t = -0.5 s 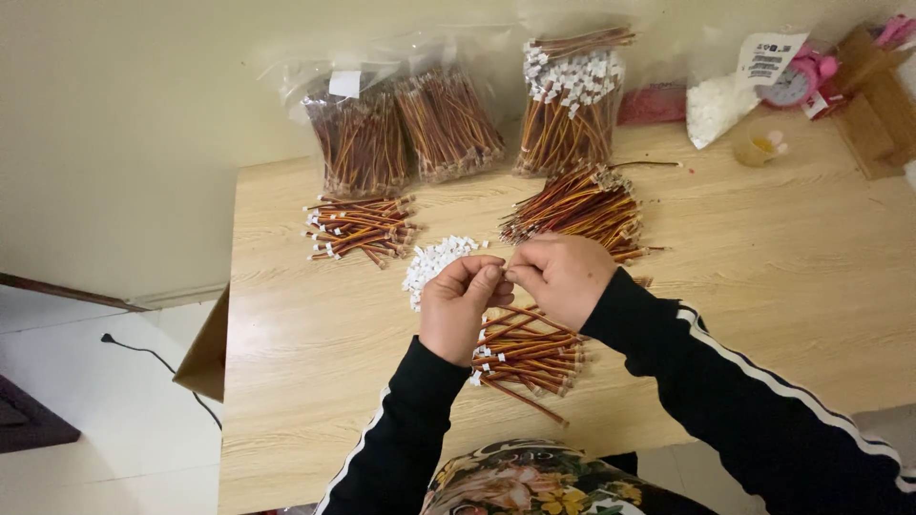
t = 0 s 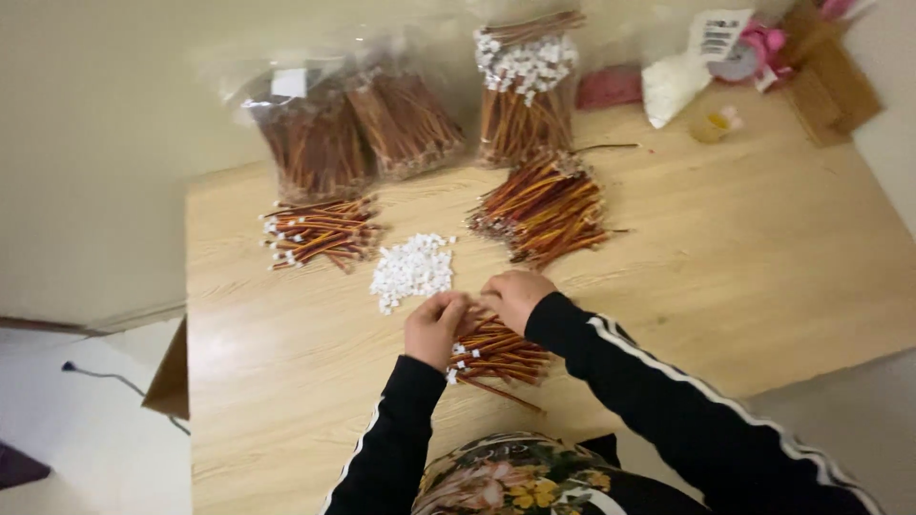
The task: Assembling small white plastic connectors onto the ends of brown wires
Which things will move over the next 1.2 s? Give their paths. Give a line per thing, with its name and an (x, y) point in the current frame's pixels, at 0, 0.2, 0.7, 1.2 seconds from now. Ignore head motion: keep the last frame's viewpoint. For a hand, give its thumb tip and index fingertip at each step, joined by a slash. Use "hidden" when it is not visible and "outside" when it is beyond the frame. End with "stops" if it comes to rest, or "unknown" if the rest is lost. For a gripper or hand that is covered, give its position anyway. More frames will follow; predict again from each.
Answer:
brown wire with white connector: (477, 303) (490, 309) stops
brown wire without white connector: hidden hidden (571, 229) (595, 182)
left hand: (464, 299)/(465, 299) (457, 337)/(454, 333) (444, 336)/(445, 328) (454, 298)/(451, 283)
right hand: (481, 296)/(487, 300) (562, 283)/(560, 266) (576, 219)/(593, 225) (602, 187)/(606, 190)

